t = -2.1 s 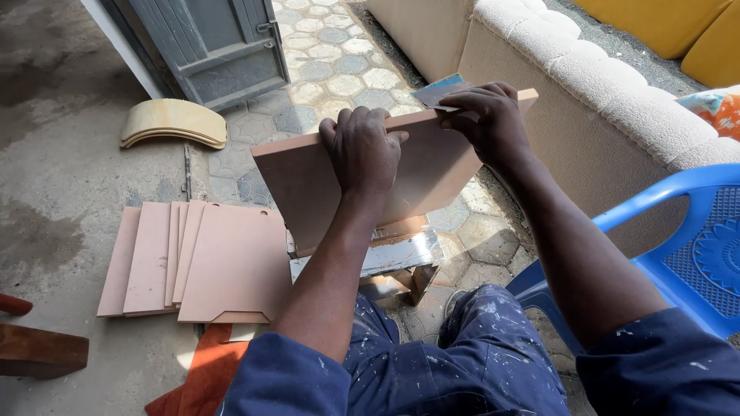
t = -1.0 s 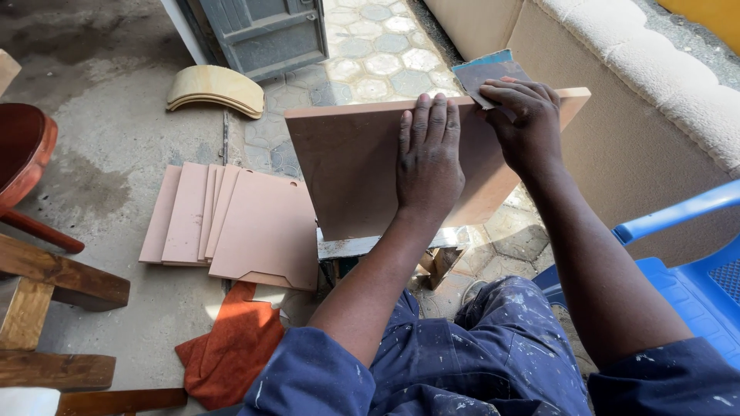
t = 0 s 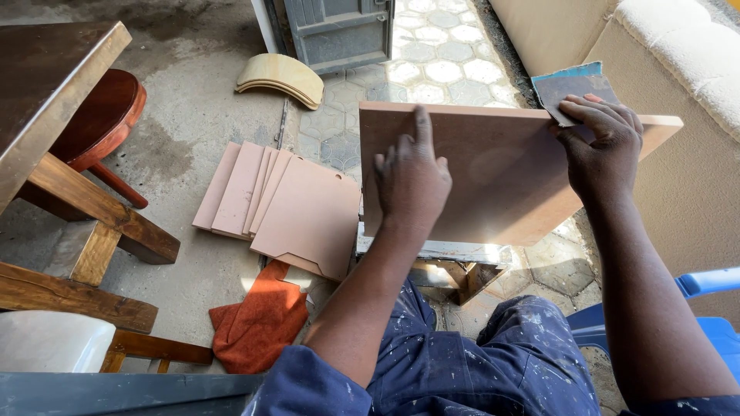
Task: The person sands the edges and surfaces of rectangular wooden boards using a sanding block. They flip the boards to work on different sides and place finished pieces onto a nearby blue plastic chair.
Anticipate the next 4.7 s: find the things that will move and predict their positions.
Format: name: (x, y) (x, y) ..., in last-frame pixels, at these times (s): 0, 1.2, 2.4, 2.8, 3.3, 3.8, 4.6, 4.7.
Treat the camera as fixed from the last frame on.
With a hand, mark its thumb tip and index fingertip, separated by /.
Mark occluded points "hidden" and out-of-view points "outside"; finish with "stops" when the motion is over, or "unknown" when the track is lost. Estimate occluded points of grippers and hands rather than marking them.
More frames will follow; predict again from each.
large square pinkish-brown MDF board: (491, 173) (483, 169) (481, 168) (486, 167) (480, 168) (466, 168) (467, 155) (464, 158)
gray sandpaper with teal edge: (575, 94) (571, 90) (523, 89) (524, 90) (500, 89) (447, 125) (437, 132) (415, 132)
left hand: (443, 159)/(418, 104) (374, 122)/(363, 102) (374, 137)/(370, 115) (382, 100)/(383, 117) (405, 121)/(374, 110) (405, 133)/(374, 122) (398, 135)/(379, 131) (399, 134)/(379, 131)
right hand: (557, 127)/(560, 106) (555, 122)/(560, 99) (511, 113)/(509, 104) (513, 114)/(511, 105) (502, 105)/(495, 96) (444, 137)/(416, 117) (389, 142)/(381, 130) (356, 154)/(353, 132)

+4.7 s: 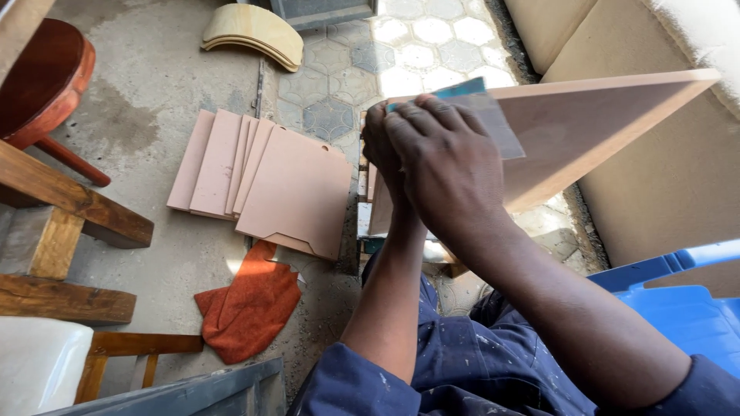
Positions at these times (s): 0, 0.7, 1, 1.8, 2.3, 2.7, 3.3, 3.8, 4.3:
large square pinkish-brown MDF board: (515, 148) (526, 152) (514, 159) (527, 156) (531, 152) (532, 155) (532, 157) (534, 153) (531, 159)
gray sandpaper with teal edge: (466, 119) (500, 129) (462, 129) (476, 128) (496, 123) (562, 150) (572, 124) (602, 122) (631, 120)
left hand: (427, 115)/(403, 111) (442, 133)/(407, 124) (432, 131)/(405, 122) (459, 123)/(413, 113) (416, 120)/(404, 115) (476, 117)/(417, 117) (472, 116)/(413, 116) stops
right hand: (391, 145)/(385, 117) (433, 147)/(414, 116) (388, 155)/(384, 135) (405, 142)/(406, 137) (426, 148)/(416, 118) (543, 165)/(511, 129) (524, 136)/(504, 95) (564, 137)/(534, 90) (592, 136)/(560, 91)

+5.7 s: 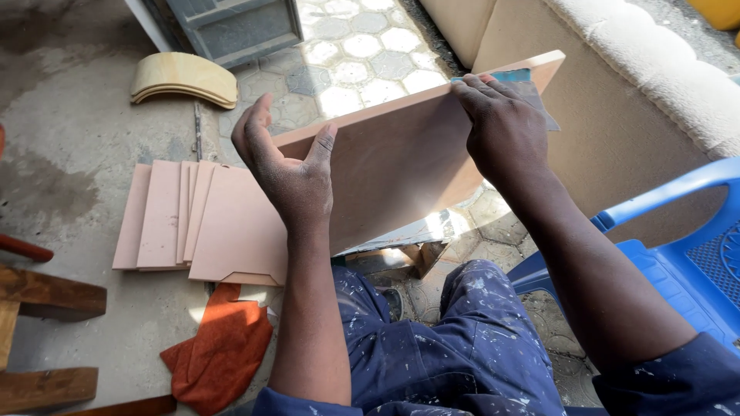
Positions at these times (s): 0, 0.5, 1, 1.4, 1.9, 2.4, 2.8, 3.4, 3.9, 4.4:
large square pinkish-brown MDF board: (405, 165) (409, 153) (371, 172) (397, 186) (401, 178) (402, 177) (397, 175) (405, 179) (401, 177) (392, 166)
gray sandpaper with teal edge: (515, 101) (389, 119) (400, 200) (413, 223) (414, 210) (389, 234) (460, 221) (404, 224) (382, 219) (357, 157)
left hand: (329, 125)/(268, 97) (342, 163)/(328, 173) (328, 188)/(333, 197) (351, 238)/(369, 263) (376, 245)/(396, 264) (348, 201)/(324, 213) (370, 218)/(320, 206) (338, 209)/(320, 211) (324, 187)/(323, 192) (331, 186)/(316, 180)
right hand: (490, 112)/(451, 91) (357, 144)/(331, 113) (385, 216)/(369, 198) (391, 239)/(384, 219) (387, 221)/(391, 207) (360, 231)/(373, 208) (436, 204)/(465, 192) (372, 218)/(390, 198) (350, 223)/(362, 199) (327, 159)/(343, 139)

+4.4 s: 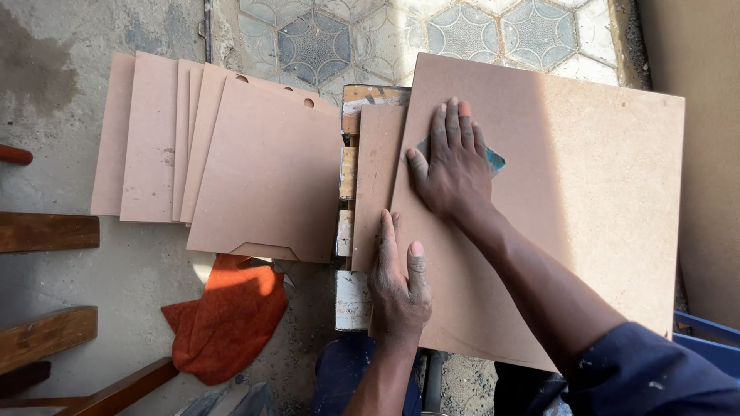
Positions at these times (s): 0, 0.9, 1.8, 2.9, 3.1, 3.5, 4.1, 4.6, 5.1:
gray sandpaper with teal edge: (460, 157) (440, 74) (458, 326) (657, 293) (604, 328) (587, 288) (627, 175) (622, 273) (594, 282)
left hand: (412, 244)/(384, 211) (416, 244)/(380, 214) (474, 298)/(438, 257) (555, 270)/(512, 231) (546, 265)/(513, 230) (544, 254)/(516, 227) (569, 239)/(538, 201) (564, 239)/(539, 205) (549, 237)/(536, 201)
right hand: (406, 152)/(440, 110) (389, 69)/(409, 23) (408, 325)/(433, 275) (618, 252)/(664, 234) (551, 312)/(579, 272) (540, 268)/(566, 231) (603, 152)/(630, 128) (579, 252)/(612, 223) (549, 283)/(583, 251)

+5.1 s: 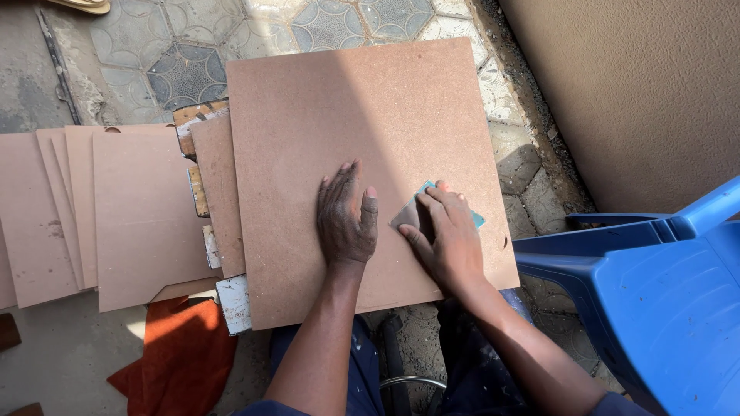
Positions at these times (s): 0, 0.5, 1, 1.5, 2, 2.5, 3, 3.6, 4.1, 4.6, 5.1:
large square pinkish-brown MDF board: (364, 176) (364, 176) (364, 176) (366, 174) (364, 171) (349, 187) (364, 177) (368, 173) (363, 178) (367, 181) (370, 178)
gray sandpaper with teal edge: (435, 216) (433, 245) (437, 265) (397, 277) (356, 303) (271, 258) (366, 244) (404, 235) (442, 257) (463, 171) (457, 155)
left hand: (371, 191)/(360, 162) (377, 205)/(371, 173) (394, 254)/(337, 214) (348, 251)/(317, 225) (277, 282)/(248, 267) (209, 284)/(241, 270) (256, 276)/(258, 263) (267, 272)/(263, 267) (398, 182)/(396, 158) (410, 169)/(402, 147) (424, 173)/(402, 147)
right hand: (399, 230)/(421, 193) (397, 254)/(421, 215) (379, 306)/(405, 253) (388, 301)/(364, 278) (334, 345)/(320, 302) (237, 297)/(225, 252) (328, 271)/(333, 226) (352, 253)/(377, 204) (401, 269)/(422, 230) (419, 179)/(449, 145) (403, 158)/(440, 122)

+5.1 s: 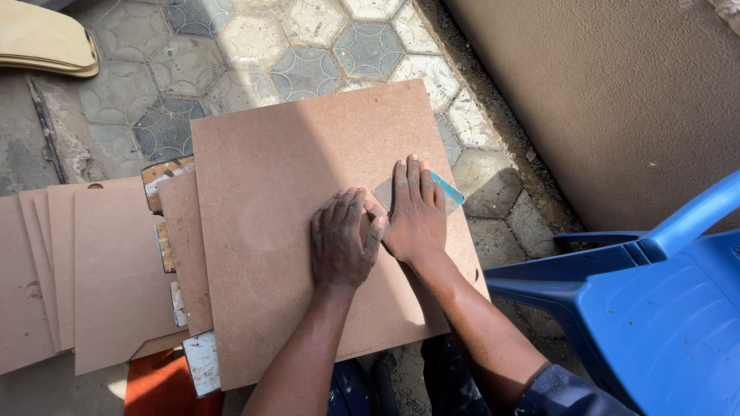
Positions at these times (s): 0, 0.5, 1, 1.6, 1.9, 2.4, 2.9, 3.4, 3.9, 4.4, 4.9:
large square pinkish-brown MDF board: (333, 225) (334, 227) (323, 232) (329, 228) (315, 223) (310, 230) (323, 229) (324, 234) (332, 235) (354, 283) (435, 264)
gray sandpaper with teal edge: (419, 195) (453, 282) (408, 151) (369, 156) (370, 141) (305, 188) (379, 180) (249, 231) (321, 348) (356, 393) (510, 333)
left hand: (385, 217)/(363, 192) (389, 204)/(364, 186) (387, 205)/(366, 185) (305, 189)/(278, 172) (288, 198)/(260, 171) (265, 209)/(236, 185) (253, 225)/(200, 219) (190, 245)/(180, 223) (266, 325)/(265, 327) (345, 351)/(352, 343) (481, 312)/(459, 299)
right hand: (364, 203)/(401, 164) (409, 284)/(442, 245) (367, 147)/(397, 118) (324, 152)/(356, 125) (331, 137)/(360, 108) (270, 206)/(280, 162) (338, 182)/(370, 144) (203, 261)/(210, 211) (274, 369)/(296, 315) (349, 381)/(334, 331) (481, 365)/(491, 360)

